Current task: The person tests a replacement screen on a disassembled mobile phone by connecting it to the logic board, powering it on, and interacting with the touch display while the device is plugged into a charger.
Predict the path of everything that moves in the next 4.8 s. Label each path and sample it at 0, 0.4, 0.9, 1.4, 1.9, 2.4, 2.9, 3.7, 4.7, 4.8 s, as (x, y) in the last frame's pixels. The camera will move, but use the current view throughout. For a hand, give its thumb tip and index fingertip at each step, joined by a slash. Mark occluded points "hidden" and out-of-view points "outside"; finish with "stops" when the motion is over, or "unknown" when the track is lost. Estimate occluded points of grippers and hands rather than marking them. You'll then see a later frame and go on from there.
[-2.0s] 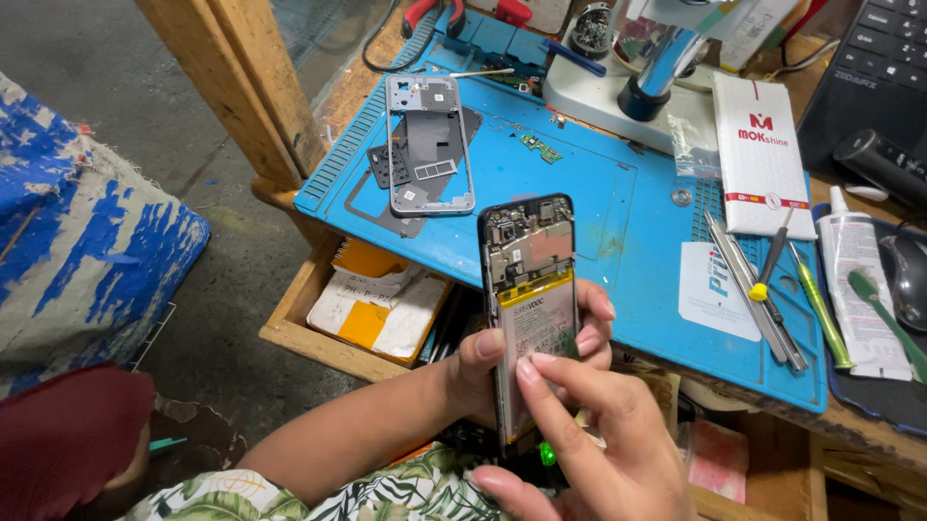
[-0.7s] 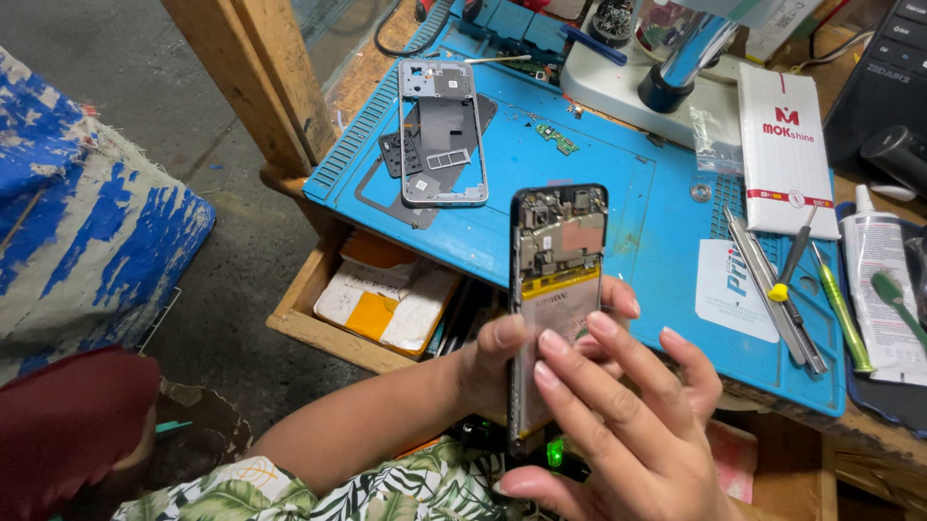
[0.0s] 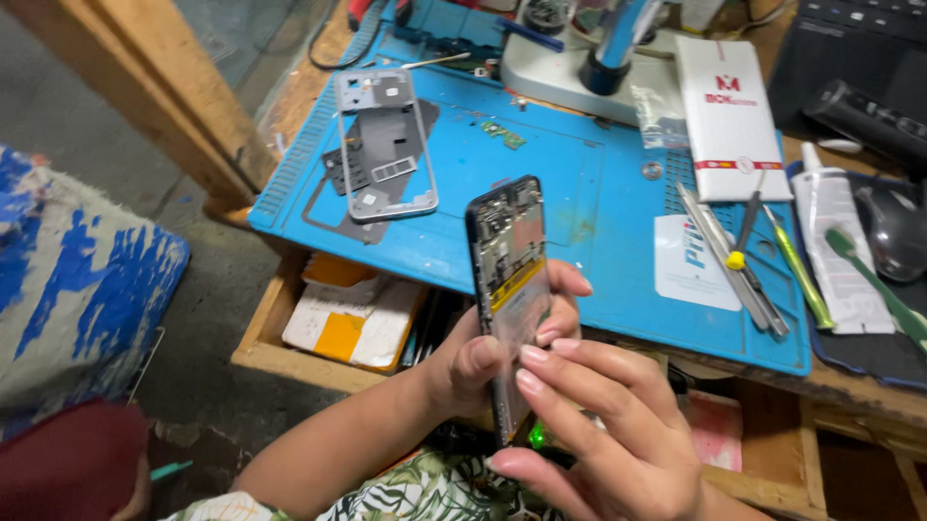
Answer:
black smartphone with open back: (513, 301) (559, 288) (643, 276) (627, 284) (625, 282) (630, 277) (632, 282) (626, 285) stops
charging cable with green-lit plug: (537, 436) (572, 423) (605, 411) (586, 405) (585, 403) (588, 396) (580, 392) (572, 393) stops
left hand: (478, 350)/(577, 287) (569, 352)/(581, 271) (577, 277)/(637, 280) (554, 277)/(633, 293) (552, 275)/(643, 298) (553, 266)/(658, 292) (556, 267)/(656, 301) (553, 263)/(653, 292) (553, 268)/(647, 298) (552, 269)/(644, 298)
right hand: (495, 456)/(531, 376) (564, 410)/(597, 335) (681, 372)/(690, 305) (654, 384)/(671, 318) (645, 389)/(670, 320) (682, 406)/(699, 326) (604, 443)/(603, 351) (697, 396)/(707, 361) (607, 419)/(617, 314) (619, 420)/(627, 317)

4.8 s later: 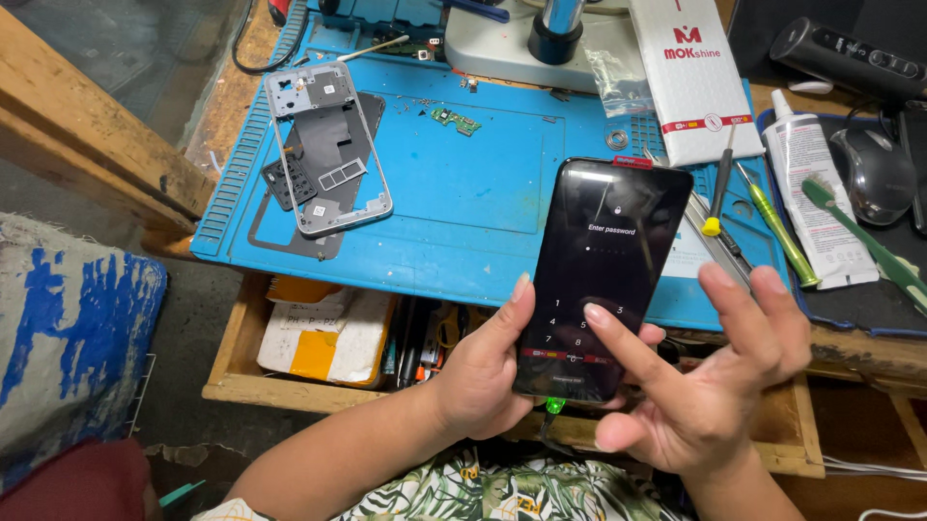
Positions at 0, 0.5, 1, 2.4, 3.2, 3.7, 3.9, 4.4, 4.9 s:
black smartphone with open back: (600, 282) (599, 280) (596, 280) (590, 282) (529, 242) (509, 232) (515, 235) stops
charging cable with green-lit plug: (555, 405) (557, 404) (555, 406) (557, 405) (562, 379) (582, 369) (588, 373) stops
left hand: (520, 276)/(623, 294) (519, 273)/(624, 283) (515, 271)/(622, 279) (513, 272)/(622, 282) (462, 263)/(579, 246) (451, 288)/(557, 226) (458, 288)/(559, 227) (460, 285)/(554, 226) (463, 284)/(560, 231)
right hand: (604, 448)/(605, 322) (563, 460)/(566, 333) (622, 451)/(627, 337) (698, 427)/(672, 347) (576, 410)/(603, 384) (568, 385)/(585, 352) (573, 384)/(587, 353) stops

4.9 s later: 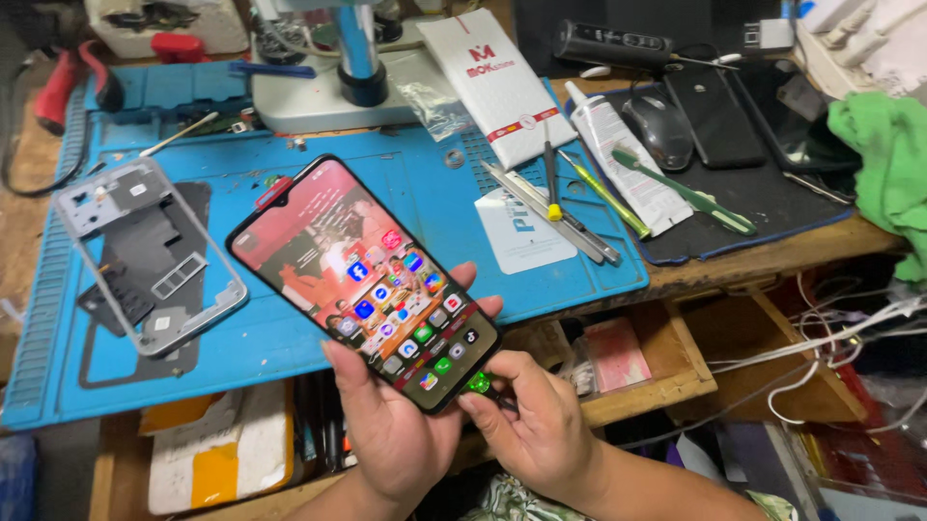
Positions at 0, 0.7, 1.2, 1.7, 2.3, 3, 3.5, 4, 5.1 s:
black smartphone with open back: (368, 284) (366, 286) (370, 281) (371, 279) (373, 272) (398, 223) (392, 217) (385, 215) (385, 214)
charging cable with green-lit plug: (479, 384) (477, 374) (480, 374) (483, 373) (496, 374) (512, 347) (481, 335) (475, 331) (480, 339)
left hand: (318, 349)/(406, 264) (305, 347)/(412, 255) (308, 342)/(421, 255) (313, 341)/(425, 256) (316, 336)/(429, 249) (315, 246)/(431, 188) (314, 240)/(426, 185) (304, 241)/(415, 179) (309, 269)/(459, 223)
right hand: (468, 399)/(476, 364) (463, 386)/(472, 356) (467, 382)/(479, 356) (469, 381)/(480, 353) (477, 376)/(486, 346) (510, 359)/(515, 325) (498, 354)/(480, 348) (492, 352)/(477, 344) (495, 354)/(480, 359)

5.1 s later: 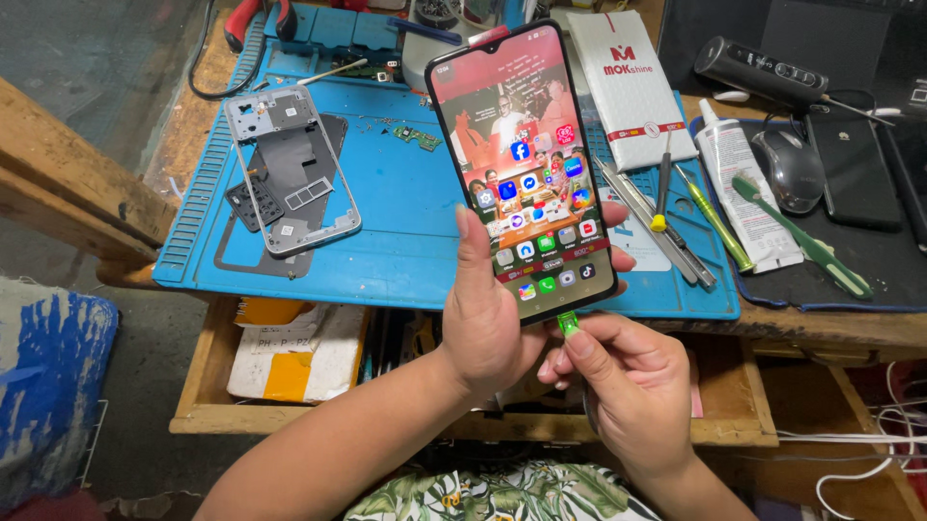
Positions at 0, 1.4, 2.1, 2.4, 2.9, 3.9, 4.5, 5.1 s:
black smartphone with open back: (527, 177) (554, 220) (557, 224) (559, 220) (558, 221) (558, 211) (556, 213) (553, 217)
charging cable with green-lit plug: (568, 324) (554, 358) (556, 360) (556, 356) (555, 359) (559, 350) (562, 350) (570, 357)
left hand: (449, 208)/(590, 203) (475, 235)/(596, 230) (476, 236)/(596, 230) (479, 235)/(598, 229) (477, 234)/(597, 232) (477, 230)/(592, 231) (482, 229)/(594, 214) (477, 232)/(596, 227)
right hand: (580, 342)/(562, 342) (570, 370)/(558, 340) (566, 371)/(558, 343) (567, 370)/(558, 343) (567, 375)/(560, 348) (689, 426)/(699, 372) (699, 439)/(735, 379) (691, 424)/(719, 372)

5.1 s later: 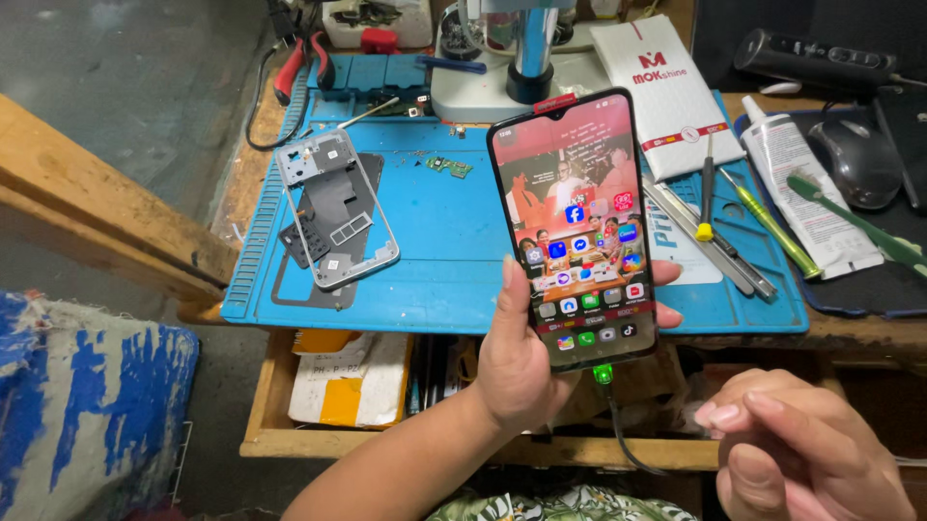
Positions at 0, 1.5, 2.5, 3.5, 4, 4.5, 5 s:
left hand: (500, 253)/(624, 240) (498, 253)/(617, 218) (494, 251)/(614, 219) (497, 245)/(627, 233) stops
right hand: (740, 445)/(768, 389) (678, 387)/(683, 371) (676, 386)/(682, 370) (684, 386)/(694, 367) (684, 384)/(695, 365) (768, 506)/(783, 476) (741, 480)/(770, 451)

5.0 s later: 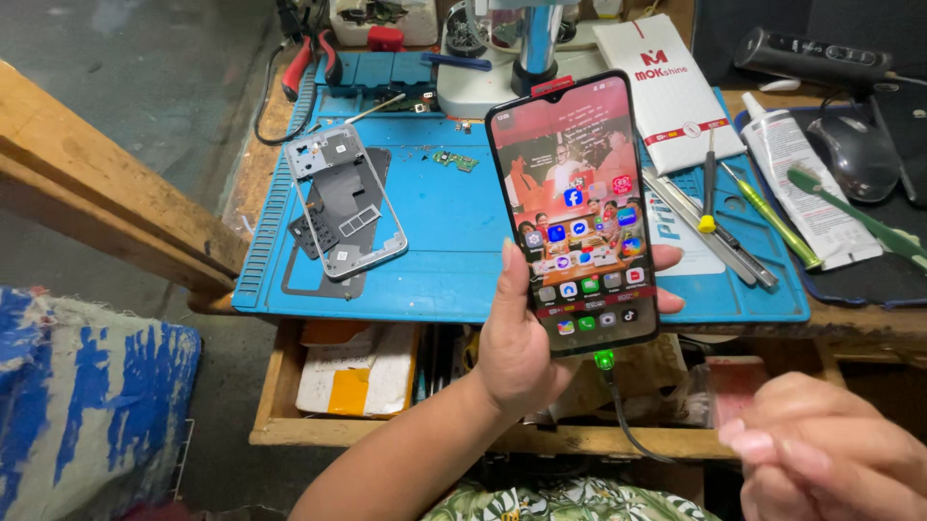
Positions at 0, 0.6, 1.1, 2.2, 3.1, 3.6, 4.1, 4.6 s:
black smartphone with open back: (577, 217) (589, 216) (592, 221) (588, 224) (601, 224) (604, 225) (613, 229) (615, 229)
left hand: (497, 236)/(624, 222) (508, 235)/(630, 231) (515, 236)/(635, 233) (513, 242)/(631, 224) (519, 238)/(638, 238) (524, 241)/(645, 246) stops
right hand: (742, 459)/(769, 429) (638, 379)/(655, 331) (627, 388)/(647, 324) (664, 388)/(688, 331) (633, 391)/(656, 325) (604, 411)/(609, 327) (655, 389)/(680, 310) (650, 384)/(676, 310)

